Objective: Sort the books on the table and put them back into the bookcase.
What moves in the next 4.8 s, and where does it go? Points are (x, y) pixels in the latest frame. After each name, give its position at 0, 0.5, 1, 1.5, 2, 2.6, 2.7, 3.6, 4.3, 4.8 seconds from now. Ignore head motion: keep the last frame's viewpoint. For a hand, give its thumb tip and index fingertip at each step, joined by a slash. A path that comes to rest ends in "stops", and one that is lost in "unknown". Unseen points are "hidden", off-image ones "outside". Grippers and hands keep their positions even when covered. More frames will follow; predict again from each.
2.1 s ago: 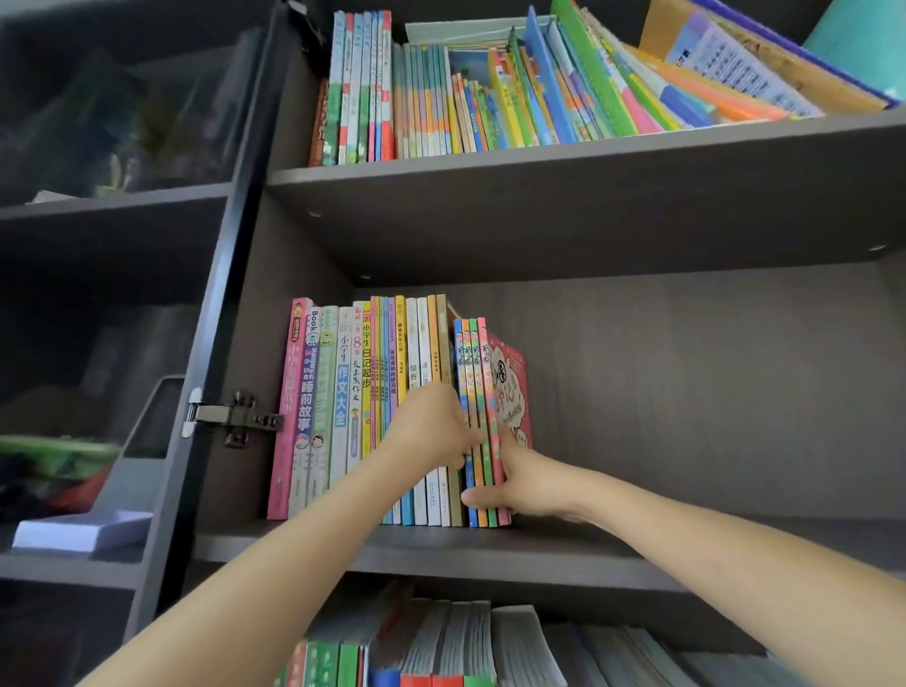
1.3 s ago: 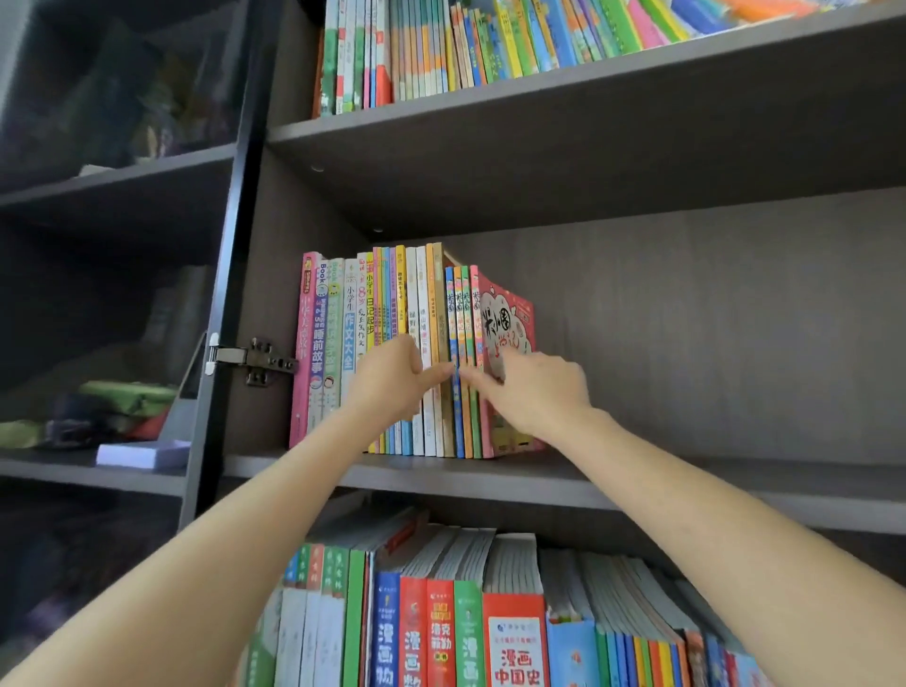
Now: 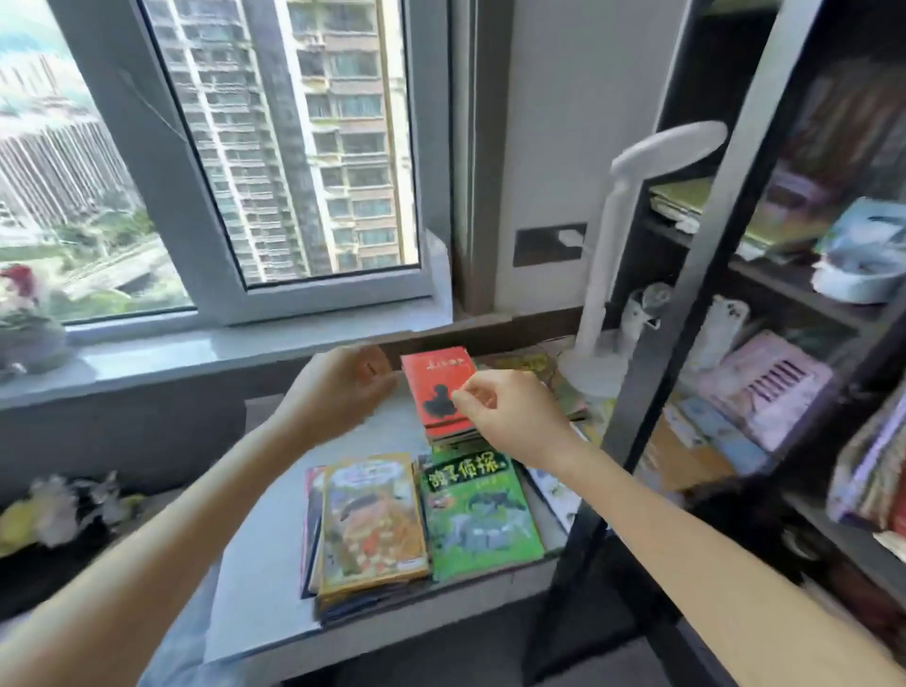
stack of green pigeon detective books with yellow spines: (478, 510) (478, 510) (474, 507) (472, 508) (459, 494) (450, 469) (435, 446) (341, 455) (341, 460) (371, 291)
orange cartoon detective book: (371, 521) (371, 521) (356, 512) (353, 507) (351, 505) (328, 506) stops
left hand: (394, 377)/(388, 384) (422, 505)/(419, 492) (421, 511)/(404, 469) (423, 512)/(402, 469) (422, 508)/(402, 469) (416, 449)/(390, 455) (409, 426)/(415, 461) (310, 481)/(307, 405) (323, 475)/(324, 432) (404, 273)/(424, 211)
right hand: (453, 389)/(460, 408) (485, 490)/(517, 482) (474, 488)/(494, 501) (474, 492)/(496, 499) (468, 488)/(474, 496) (446, 460)/(499, 436) (435, 441)/(476, 426) (363, 498)/(387, 458) (372, 483)/(393, 422) (502, 289)/(563, 227)

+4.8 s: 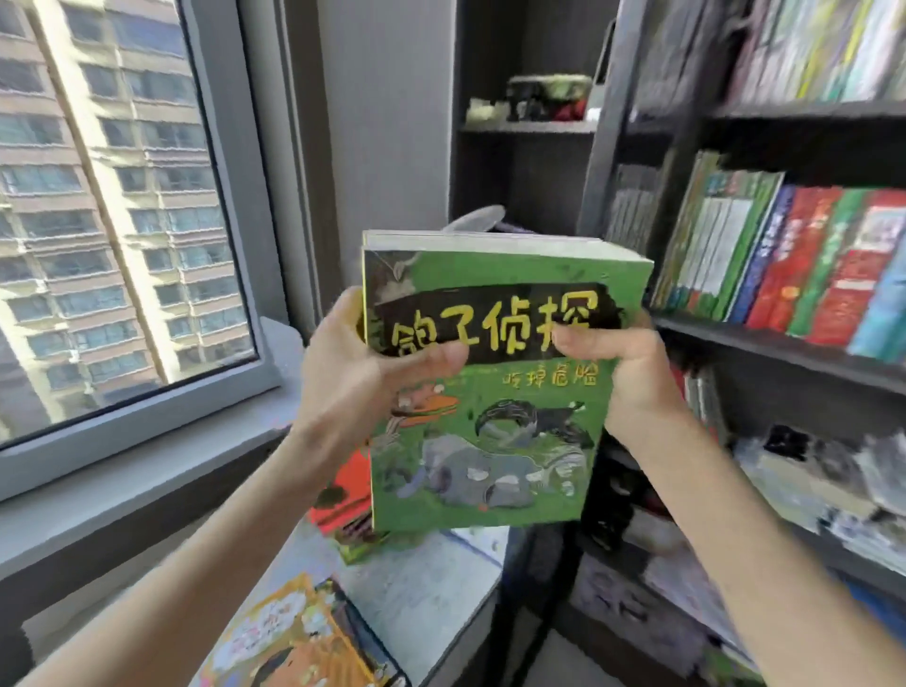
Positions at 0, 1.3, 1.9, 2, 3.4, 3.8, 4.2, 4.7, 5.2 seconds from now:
stack of green pigeon detective books with yellow spines: (493, 382) outside outside outside outside outside outside outside outside
left hand: (471, 362)/(429, 307) outside outside outside outside outside outside outside outside
right hand: (539, 355)/(539, 302) outside outside outside outside outside outside outside outside

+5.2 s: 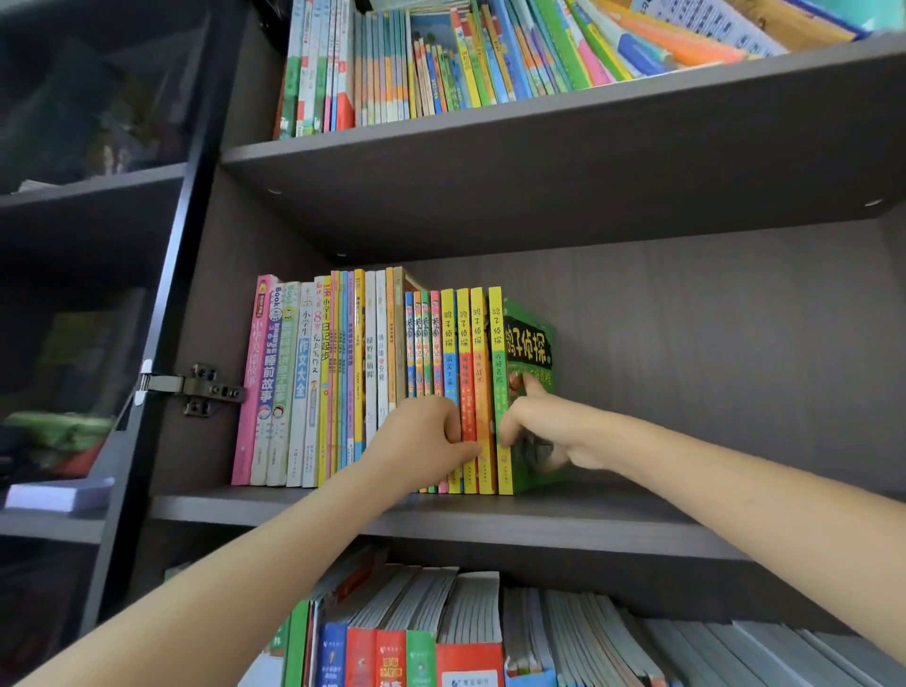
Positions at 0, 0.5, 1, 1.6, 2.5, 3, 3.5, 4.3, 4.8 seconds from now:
stack of green pigeon detective books with yellow spines: (490, 392) (495, 392) (846, 617) stops
left hand: (483, 441)/(456, 440) (451, 384)/(425, 396) (349, 405)/(332, 431) unknown
right hand: (500, 447)/(516, 374) (521, 329)/(533, 327) (384, 397)/(390, 419) unknown

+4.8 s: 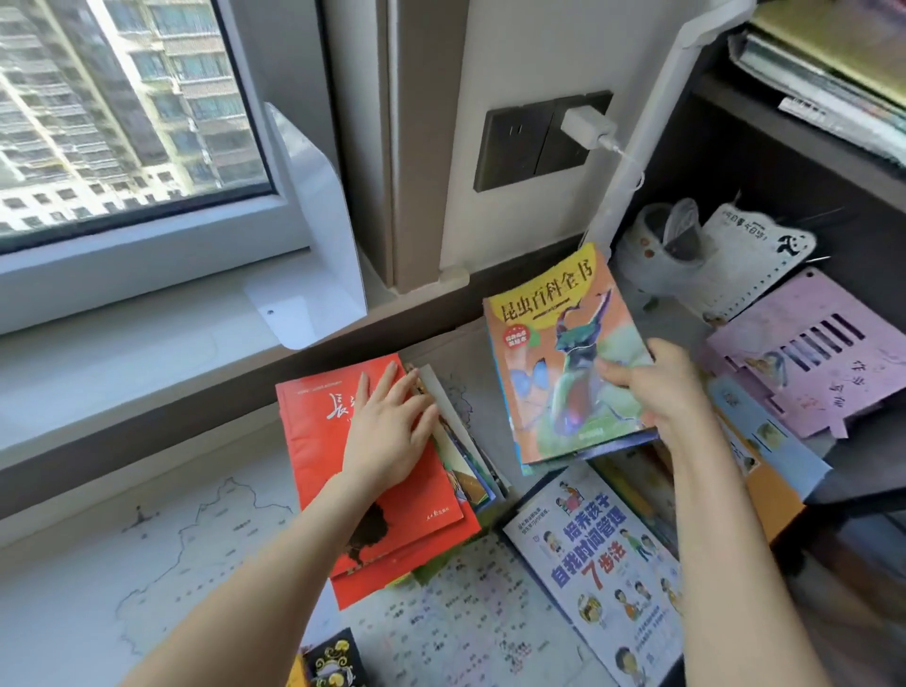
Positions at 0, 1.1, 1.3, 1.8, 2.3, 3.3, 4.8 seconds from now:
insect encyclopedia and blue book bundle: (571, 357) outside hidden hidden hidden hidden hidden
left hand: (437, 398)/(433, 396) outside unknown
right hand: (593, 364)/(605, 359) outside unknown

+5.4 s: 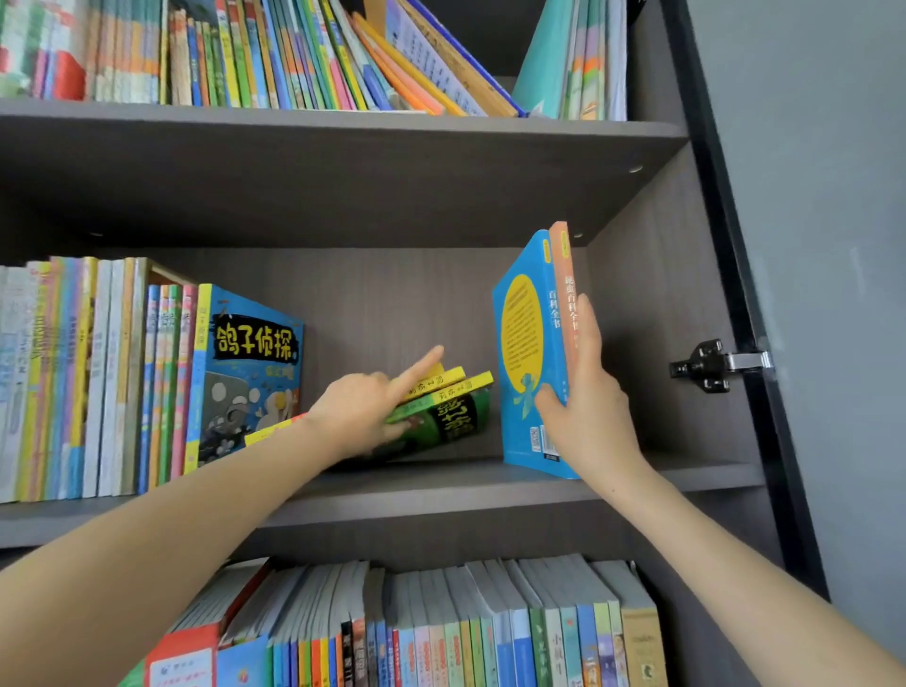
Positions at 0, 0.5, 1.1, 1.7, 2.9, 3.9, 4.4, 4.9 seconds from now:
stack of green pigeon detective books with yellow spines: (403, 415) (274, 371) (253, 386) (233, 391) (274, 387) stops
insect encyclopedia and blue book bundle: (541, 354) (409, 364) (313, 377) (296, 384) (297, 384) (156, 365) outside outside
left hand: (422, 414)/(437, 337) (274, 336)/(224, 318) (268, 356)/(200, 312) (238, 408)/(185, 341) (270, 313)/(267, 278) (65, 277)/(57, 301) outside outside
right hand: (535, 381)/(578, 296) (400, 381)/(424, 326) (291, 390)/(311, 355) (242, 434)/(270, 394) (246, 424)/(278, 349) (252, 362)/(297, 326) (126, 390)/(246, 311) (138, 389)/(245, 308)

